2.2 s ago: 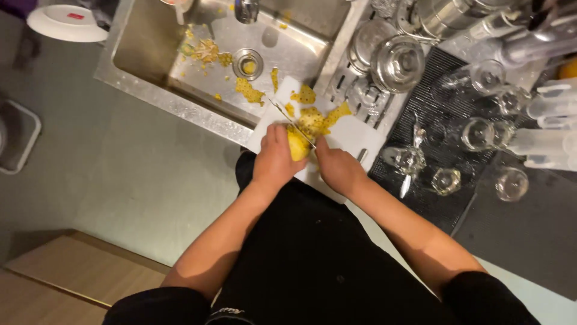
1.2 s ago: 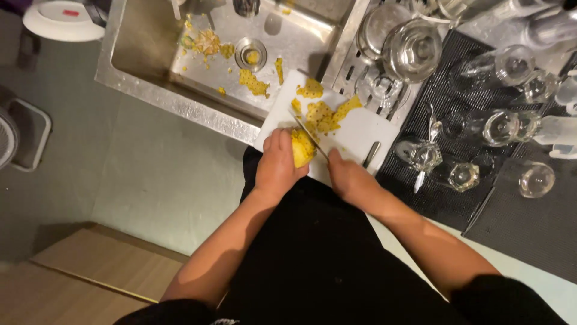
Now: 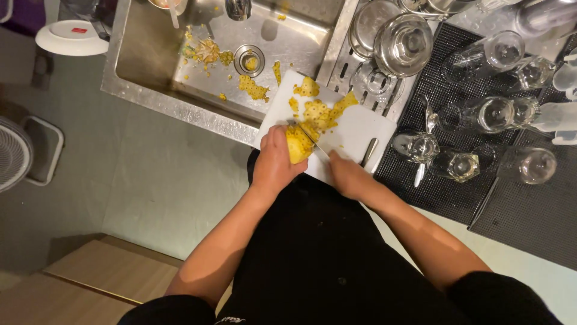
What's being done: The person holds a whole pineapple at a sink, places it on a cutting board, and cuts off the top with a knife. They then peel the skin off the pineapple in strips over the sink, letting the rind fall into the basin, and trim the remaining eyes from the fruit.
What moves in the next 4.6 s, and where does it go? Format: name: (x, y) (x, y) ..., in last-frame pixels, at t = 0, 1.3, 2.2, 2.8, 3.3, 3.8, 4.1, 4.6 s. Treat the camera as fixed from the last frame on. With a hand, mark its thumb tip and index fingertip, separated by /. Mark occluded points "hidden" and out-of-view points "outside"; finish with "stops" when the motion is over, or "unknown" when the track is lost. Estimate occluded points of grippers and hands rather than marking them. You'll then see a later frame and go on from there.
peeled pineapple: (299, 144) (298, 147) (299, 150) (297, 143) (297, 146) (288, 153) (299, 148) (299, 148)
wood-handled kitchen knife: (316, 145) (319, 158) (307, 152) (302, 122) (316, 142) (321, 142) (314, 146) (304, 138)
left hand: (305, 160)/(286, 127) (309, 166)/(286, 129) (314, 163)/(281, 133) (311, 157)/(282, 127) (311, 160)/(282, 128) (294, 174)/(279, 130) (305, 167)/(287, 121) (312, 159)/(289, 126)
right hand: (328, 166)/(332, 162) (334, 176)/(343, 172) (332, 178)/(333, 169) (327, 152)/(324, 136) (330, 161)/(335, 158) (335, 160)/(340, 159) (335, 169)/(342, 166) (330, 168)/(330, 154)

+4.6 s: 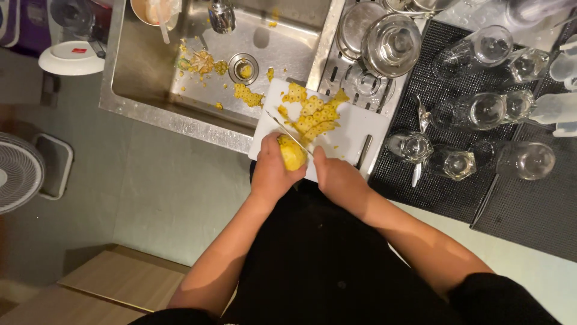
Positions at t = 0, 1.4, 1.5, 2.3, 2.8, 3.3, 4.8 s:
wood-handled kitchen knife: (297, 142) (298, 159) (299, 161) (283, 148) (290, 140) (300, 145) (304, 150)
left hand: (305, 163)/(279, 131) (304, 171)/(273, 142) (302, 170)/(273, 139) (308, 167)/(277, 141) (293, 159)/(270, 130) (293, 161)/(271, 130) (297, 172)/(278, 126)
right hand: (324, 170)/(323, 157) (326, 180)/(329, 172) (328, 180)/(331, 174) (313, 172)/(318, 165) (320, 170)/(320, 161) (323, 169)/(321, 158) (324, 174)/(333, 171)

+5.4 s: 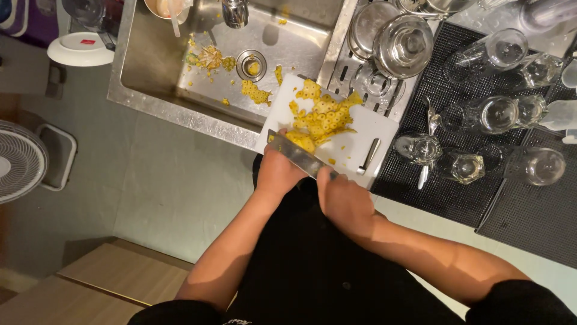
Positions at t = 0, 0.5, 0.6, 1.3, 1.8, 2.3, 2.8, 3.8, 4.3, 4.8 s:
peeled pineapple: (298, 145) (300, 143) (301, 140) (299, 148) (298, 149) (304, 152) (268, 140) (288, 148) (249, 139) (157, 78)
wood-handled kitchen knife: (302, 159) (292, 153) (277, 138) (298, 130) (320, 144) (336, 164) (337, 157) (300, 136) (317, 130) (266, 68)
left hand: (314, 164)/(304, 140) (314, 157)/(304, 147) (307, 152)/(302, 147) (311, 160)/(297, 134) (310, 164)/(288, 132) (314, 168)/(292, 126) (274, 150)/(257, 126) (298, 165)/(272, 132) (259, 166)/(233, 116) (122, 74)/(179, 67)
right hand: (330, 183)/(334, 175) (315, 174)/(318, 161) (307, 163)/(308, 151) (325, 165)/(325, 153) (335, 166)/(338, 159) (348, 177)/(349, 175) (352, 176)/(356, 174) (321, 166)/(321, 153) (341, 155)/(346, 144) (281, 73)/(298, 69)

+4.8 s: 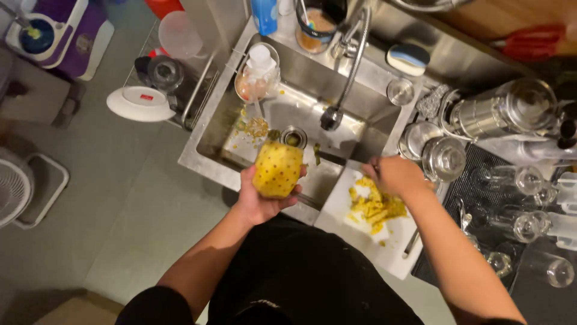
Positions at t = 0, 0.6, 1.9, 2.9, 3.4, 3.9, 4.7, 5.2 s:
peeled pineapple: (278, 170) (204, 153) (229, 146) (262, 143) (256, 143) (278, 141) (273, 141) (235, 140)
wood-handled kitchen knife: (347, 162) (338, 74) (310, 136) (295, 134) (297, 137) (297, 138) (286, 154) (257, 154)
chrome faucet handle: (353, 54) (339, 40) (351, 60) stops
left hand: (254, 165)/(294, 161) (175, 150)/(221, 142) (205, 139)/(245, 140) (243, 131)/(279, 141) (236, 131)/(271, 139) (262, 136)/(282, 135) (256, 135)/(279, 128) (213, 134)/(251, 132)
right hand: (365, 171)/(374, 167) (347, 78)/(365, 37) (313, 157)/(314, 146) (306, 161)/(305, 141) (307, 165)/(315, 151) (304, 167)/(307, 151) (405, 229)/(407, 231) (405, 254)/(424, 273)

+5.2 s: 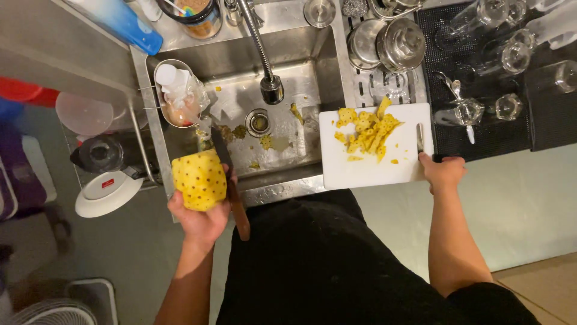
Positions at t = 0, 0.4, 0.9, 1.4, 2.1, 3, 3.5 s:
peeled pineapple: (199, 180) (198, 180) (189, 182) (182, 178) (179, 175) (194, 158) (183, 170)
wood-handled kitchen knife: (228, 176) (227, 176) (219, 176) (215, 175) (213, 178) (230, 169) (217, 172)
white cutting board: (376, 146) (347, 147) (266, 118) (284, 135) (303, 148) (373, 142) (371, 140)
pile of pineapple trimmings: (369, 130) (334, 124) (226, 108) stops
left hand: (174, 192)/(209, 160) (172, 192)/(206, 161) (164, 193)/(194, 162) (156, 191)/(185, 158) (151, 189)/(183, 154) (167, 170)/(197, 137) (154, 183)/(182, 151)
right hand: (421, 155)/(447, 159) (384, 162)/(379, 159) (289, 120)/(287, 121) (307, 137)/(305, 136) (348, 159)/(339, 154) (420, 159)/(413, 161) (389, 130)/(395, 134)

